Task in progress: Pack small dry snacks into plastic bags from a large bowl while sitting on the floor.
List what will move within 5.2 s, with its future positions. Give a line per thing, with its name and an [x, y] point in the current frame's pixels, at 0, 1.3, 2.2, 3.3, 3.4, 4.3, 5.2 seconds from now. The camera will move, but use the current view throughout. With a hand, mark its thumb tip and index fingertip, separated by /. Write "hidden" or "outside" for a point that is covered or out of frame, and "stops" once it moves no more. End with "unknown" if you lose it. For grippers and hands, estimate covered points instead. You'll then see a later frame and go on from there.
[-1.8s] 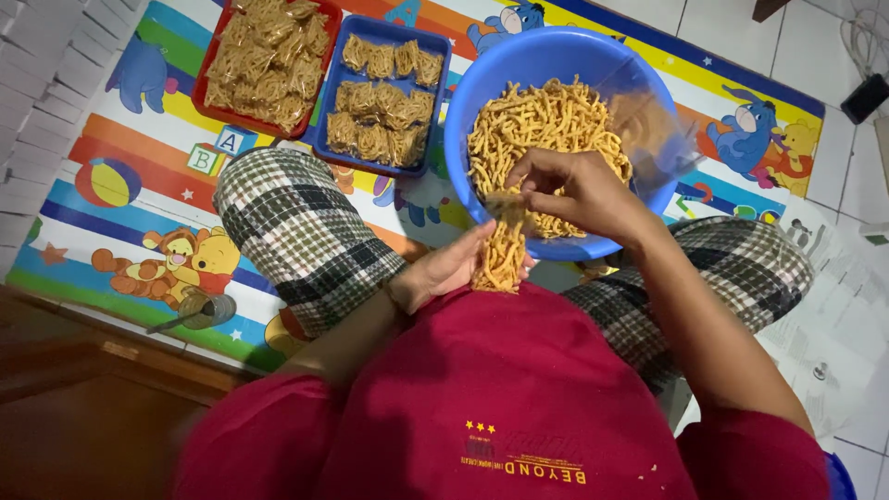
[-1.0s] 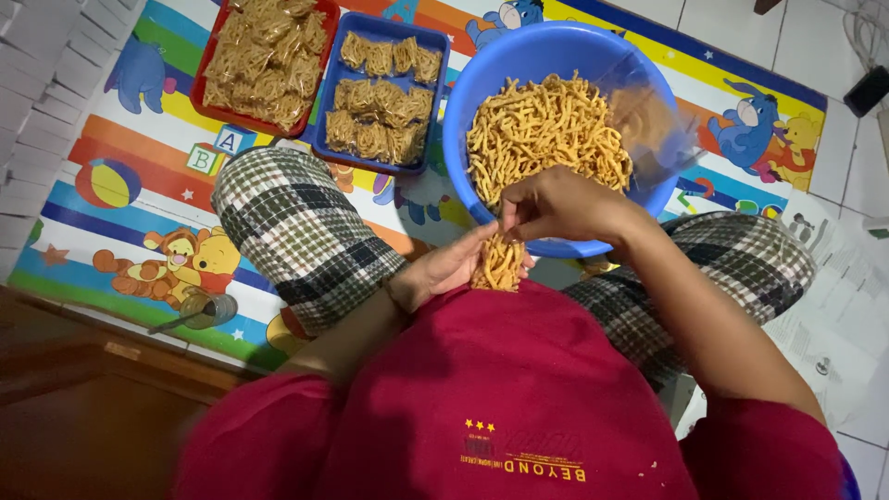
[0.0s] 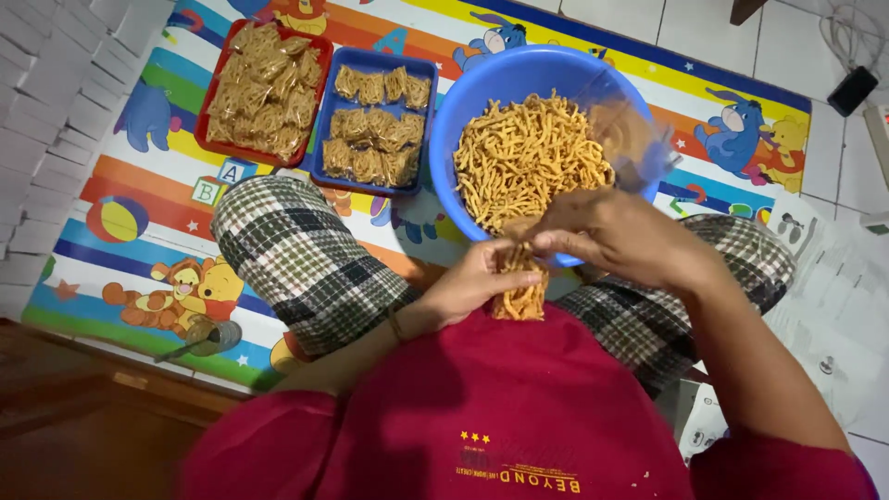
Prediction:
left hand: [534, 281]/[536, 254] [542, 269]/[554, 248] [528, 234]/[538, 224] [519, 255]/[533, 238] [522, 251]/[536, 233] [530, 263]/[543, 234] [523, 254]/[530, 246]
right hand: [543, 239]/[544, 253] [550, 270]/[533, 266] [562, 207]/[559, 199] [549, 202]/[570, 209] [584, 186]/[603, 192] [543, 228]/[560, 226] [804, 319]/[856, 265]

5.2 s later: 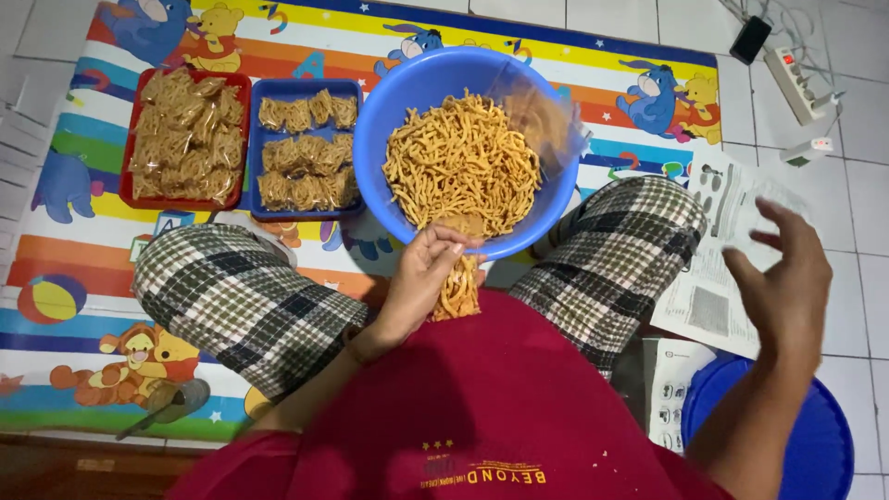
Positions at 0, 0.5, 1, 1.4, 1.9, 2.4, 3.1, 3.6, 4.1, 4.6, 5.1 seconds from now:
clear plastic snack bag: [457, 276] [451, 275] [445, 274] [448, 276] [459, 307] [460, 308] [457, 294] [466, 249] [262, 40] [265, 86] [250, 62]
left hand: [460, 251]/[465, 242] [459, 249]/[455, 246] [455, 250]/[458, 244] [453, 247]/[460, 234] [459, 278]/[468, 266] [449, 280]/[452, 290] [449, 270]/[445, 255] [471, 277]/[458, 237] [323, 110]/[292, 114] [293, 126]/[273, 129] [285, 109]/[265, 114]
right hand: [729, 264]/[763, 205] [475, 257]/[475, 229] [469, 256]/[469, 245] [474, 250]/[472, 240] [483, 278]/[480, 268] [493, 285]/[490, 288] [459, 323]/[434, 259] [467, 275]/[460, 228] [529, 172]/[537, 121] [613, 136]/[617, 112] [561, 130]/[578, 98]

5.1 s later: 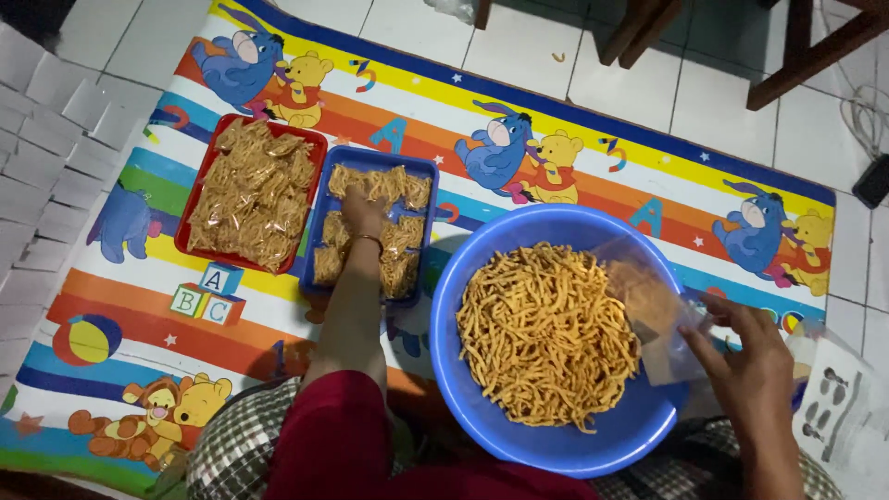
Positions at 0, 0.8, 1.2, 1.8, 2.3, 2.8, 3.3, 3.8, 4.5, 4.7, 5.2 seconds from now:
clear plastic snack bag: [372, 187] [418, 227] stops
clear plastic snack bag: hidden hidden hidden [658, 325] [652, 305] [607, 297] [556, 321] [546, 328] [568, 357] [569, 350] [557, 361]
large blue bowl of snacks: [561, 340] [561, 340] [561, 340] [569, 341] [580, 329] [633, 410] stops
left hand: [383, 195]/[364, 199] [386, 147]/[382, 138] [489, 213]/[496, 188] [447, 348]/[488, 360] [471, 342]/[495, 344] [489, 327]/[485, 303] [553, 319]/[543, 314] [553, 318]/[541, 316] [572, 335]/[571, 319] [565, 334]/[562, 298] [560, 326]/[565, 316]
right hand: [683, 337]/[709, 305] [650, 286]/[658, 264] [660, 295]/[659, 283] [676, 290]/[685, 284] [678, 290]/[692, 287] [640, 305]/[656, 293] [580, 329]/[594, 306] [690, 302]/[700, 281] [588, 328]/[596, 301] stops

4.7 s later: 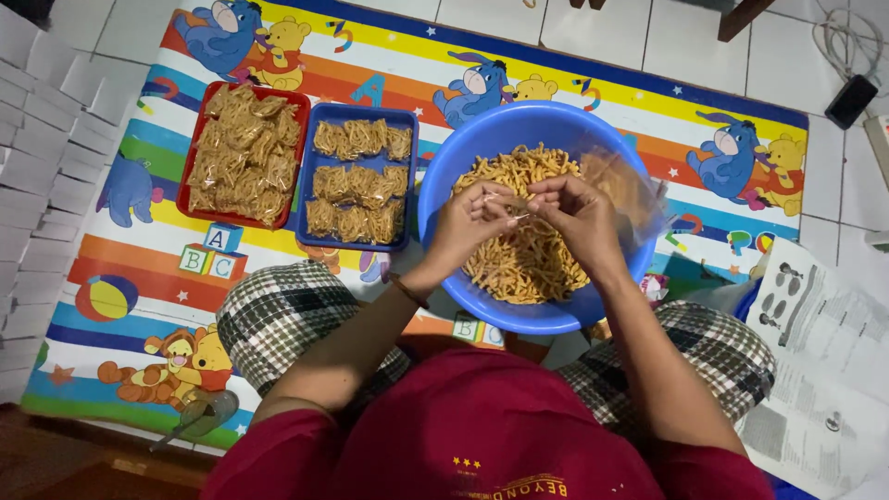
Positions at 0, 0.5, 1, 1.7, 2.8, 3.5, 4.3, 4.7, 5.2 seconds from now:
clear plastic snack bag: [515, 236] [507, 249] [501, 244] [498, 198] [502, 243] [511, 245] [524, 259] stops
handful of yellow snack sticks: hidden hidden hidden hidden hidden [565, 259] [541, 238] [531, 238] [525, 232]
left hand: [511, 223]/[506, 190] [505, 215]/[510, 208] [499, 213]/[513, 216] [472, 186]/[470, 177] [492, 224]/[505, 224] [504, 241]/[525, 228] [522, 246]/[531, 221] [525, 249]/[530, 217] [524, 239]/[535, 203]
right hand: [528, 208]/[533, 187] [529, 207]/[534, 187] [526, 200]/[527, 184] [529, 194]/[532, 166] [539, 297]/[546, 259] [564, 277]/[562, 260] [537, 247]/[539, 234] [537, 253]/[534, 236] [545, 244]/[535, 230]

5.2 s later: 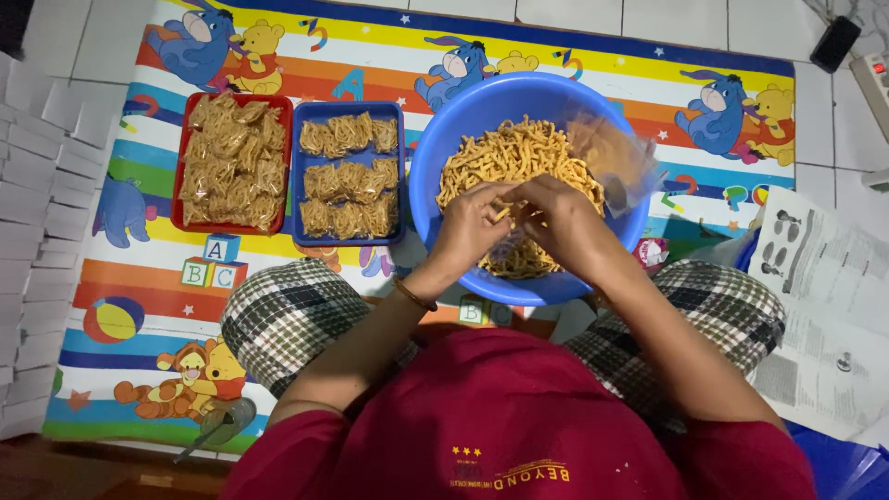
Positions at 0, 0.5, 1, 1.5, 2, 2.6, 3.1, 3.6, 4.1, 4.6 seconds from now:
clear plastic snack bag: [511, 233] [511, 228] [514, 215] [516, 216] [514, 218] [509, 221] [506, 220] [507, 219] [517, 220] [520, 218]
right hand: [527, 222]/[515, 208] [525, 234]/[520, 221] [547, 255]/[548, 229] [529, 274]/[542, 229] [525, 273]/[538, 227] [517, 272]/[534, 226] [514, 267]/[528, 233] [518, 258]/[524, 234] [578, 220]/[576, 214] [564, 226]/[559, 215]

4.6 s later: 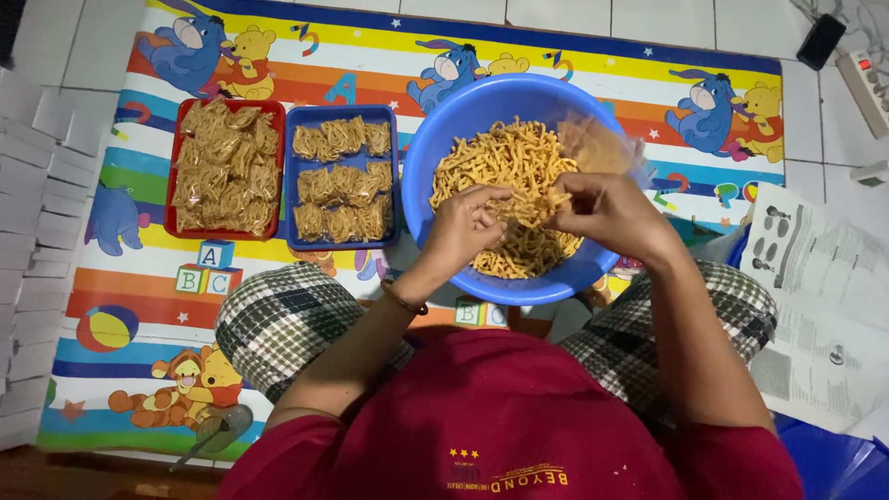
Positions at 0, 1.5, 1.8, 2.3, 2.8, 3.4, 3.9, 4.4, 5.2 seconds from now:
clear plastic snack bag: [515, 218] [516, 216] [515, 218] [511, 217] [508, 181] [513, 199] [507, 196] [511, 207] [509, 180]
handful of yellow snack sticks: [550, 203] [527, 201] hidden hidden hidden hidden hidden hidden hidden
left hand: [497, 226]/[509, 193] [507, 223]/[511, 188] [507, 230]/[513, 193] [506, 227]/[517, 189] [469, 176]/[465, 159] [473, 178]/[510, 163] [504, 214]/[504, 178] [514, 229]/[515, 185] [494, 203]/[493, 166]
right hand: [559, 225]/[553, 214] [543, 191]/[541, 173] [528, 200]/[525, 190] [527, 236]/[510, 219] [547, 189]/[550, 179] [551, 202]/[555, 190] [547, 196]/[549, 176] [545, 197]/[545, 187] [538, 257]/[532, 250]

